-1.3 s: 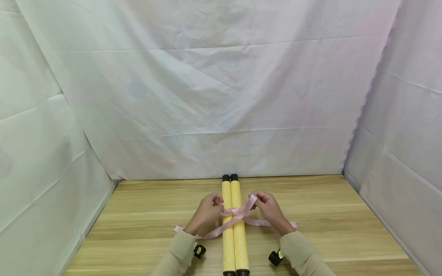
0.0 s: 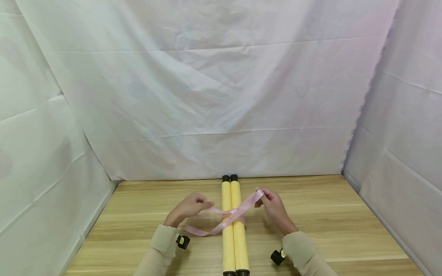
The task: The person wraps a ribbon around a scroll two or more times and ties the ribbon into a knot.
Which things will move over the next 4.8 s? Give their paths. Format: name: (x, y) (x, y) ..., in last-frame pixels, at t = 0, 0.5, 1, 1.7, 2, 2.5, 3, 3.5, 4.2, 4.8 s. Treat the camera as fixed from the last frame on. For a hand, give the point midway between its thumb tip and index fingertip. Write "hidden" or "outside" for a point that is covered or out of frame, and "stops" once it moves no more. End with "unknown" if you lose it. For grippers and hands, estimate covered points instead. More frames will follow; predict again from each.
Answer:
left hand: (207, 209) (195, 207) (188, 210) (185, 210) (184, 210) (183, 212) (179, 214) (179, 217) (179, 221) (181, 221)
right hand: (256, 194) (264, 192) (278, 192) (288, 197) (293, 197) (294, 200) (295, 202) (294, 208) stops

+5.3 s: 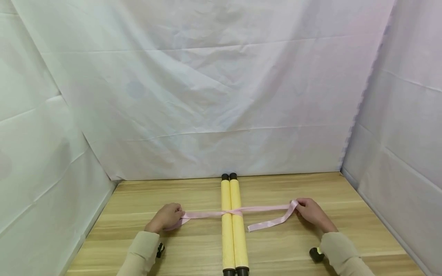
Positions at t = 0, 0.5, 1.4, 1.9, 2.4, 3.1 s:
left hand: (182, 216) (205, 206) (219, 221) (223, 215) (230, 206) (230, 205)
right hand: (294, 208) (295, 209) (293, 209) (294, 209) (294, 210) (264, 203)

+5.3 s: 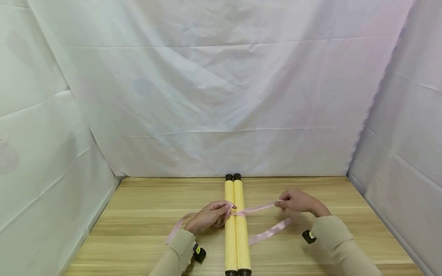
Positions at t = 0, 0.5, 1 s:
right hand: (282, 209) (278, 195) (262, 186)

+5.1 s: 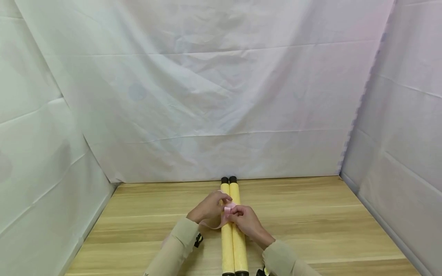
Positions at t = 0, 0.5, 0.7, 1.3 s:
left hand: (227, 204) (228, 210) (228, 206) (210, 190)

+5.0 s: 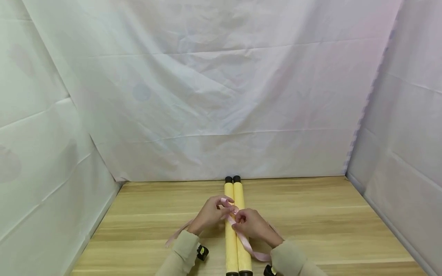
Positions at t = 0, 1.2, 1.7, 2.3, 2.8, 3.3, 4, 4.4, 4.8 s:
right hand: (235, 228) (237, 211) (235, 207) (234, 209) (236, 206) (234, 209) (237, 207) (234, 207) (233, 213)

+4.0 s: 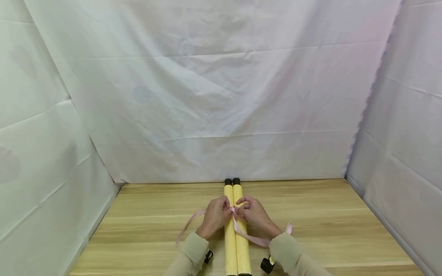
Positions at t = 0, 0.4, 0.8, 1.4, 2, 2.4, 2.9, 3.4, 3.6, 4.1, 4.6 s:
left hand: (231, 210) (230, 211) (231, 212) (231, 212) (230, 211) (227, 206) (223, 202) (222, 200) (220, 201) (217, 205) (215, 210)
right hand: (237, 209) (234, 209) (232, 215) (234, 215) (237, 210) (239, 207) (244, 203) (250, 201) (254, 203) (262, 208) (263, 211)

